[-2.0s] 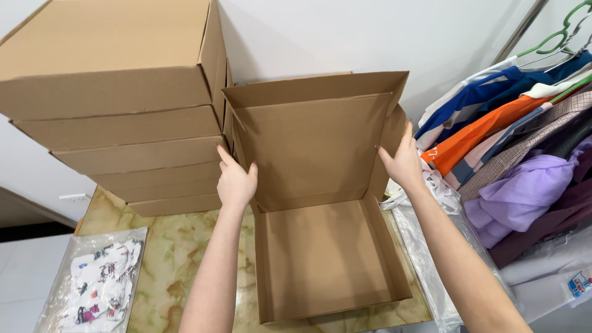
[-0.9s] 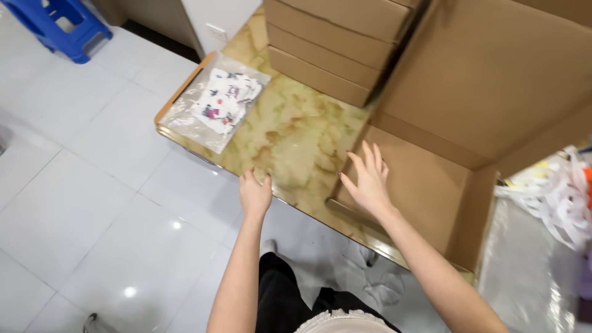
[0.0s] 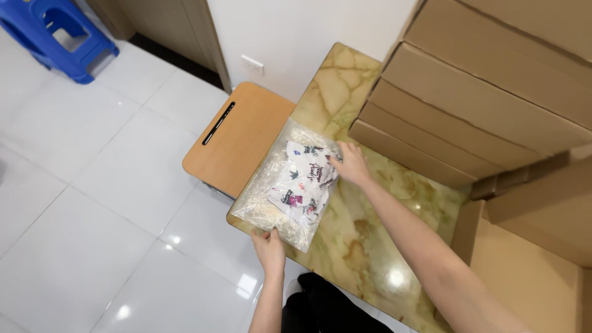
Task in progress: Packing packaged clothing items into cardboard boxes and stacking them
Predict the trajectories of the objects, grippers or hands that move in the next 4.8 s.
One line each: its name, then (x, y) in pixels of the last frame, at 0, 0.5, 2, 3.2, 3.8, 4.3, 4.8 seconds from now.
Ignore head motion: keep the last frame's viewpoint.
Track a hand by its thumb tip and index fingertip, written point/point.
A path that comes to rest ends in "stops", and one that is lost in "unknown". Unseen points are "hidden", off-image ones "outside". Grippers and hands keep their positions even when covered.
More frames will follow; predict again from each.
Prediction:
brown cardboard mailer box: (535, 240) (535, 240) (535, 240) (535, 240) (537, 237) (515, 295) (517, 306)
white printed garment in clear plastic bag: (291, 183) (292, 183) (542, 314) outside outside outside hidden
left hand: (276, 228)/(253, 231) (268, 222)/(276, 224) (487, 278)/(482, 287) (571, 260)/(583, 238) (568, 185)/(547, 192) (522, 268)/(500, 260) outside/(507, 317)
right hand: (329, 159)/(334, 144) (316, 141)/(322, 141) outside outside outside outside outside

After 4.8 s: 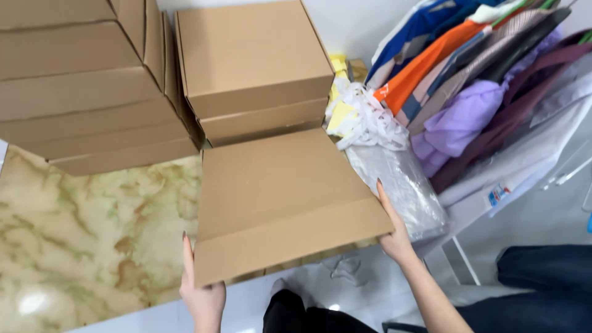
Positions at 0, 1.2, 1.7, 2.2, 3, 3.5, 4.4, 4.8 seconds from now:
brown cardboard mailer box: (282, 203) (284, 196) (296, 190) (288, 158) (277, 156) (275, 151) (285, 205) (278, 208)
left hand: (209, 275)/(182, 238) (218, 296)/(227, 258) (183, 220)/(179, 190) (158, 172)/(163, 146) (161, 154)/(164, 133) (179, 144)/(176, 132) (205, 269)/(178, 243) (232, 268)/(208, 253)
right hand: (374, 214)/(381, 183) (376, 242)/(354, 221) (400, 162)/(378, 151) (391, 125)/(375, 125) (379, 115)/(370, 113) (353, 118)/(348, 111) (369, 227)/(391, 196) (343, 235)/(360, 215)

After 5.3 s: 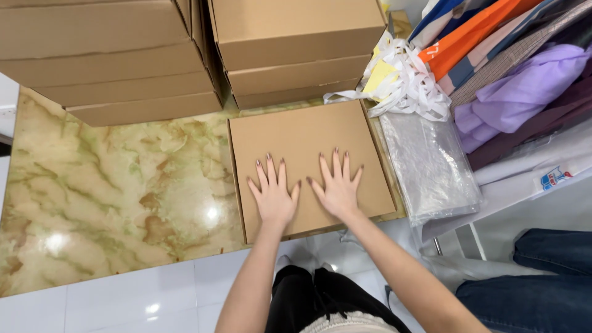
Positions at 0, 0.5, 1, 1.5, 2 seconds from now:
left hand: (299, 182)/(282, 161) (278, 194)/(258, 175) (280, 202)/(259, 182) (269, 207)/(248, 195) (270, 209)/(248, 195)
right hand: (310, 180)/(319, 155) (354, 179)/(371, 159) (363, 182)/(379, 162) (364, 186)/(382, 163) (361, 194)/(378, 165)

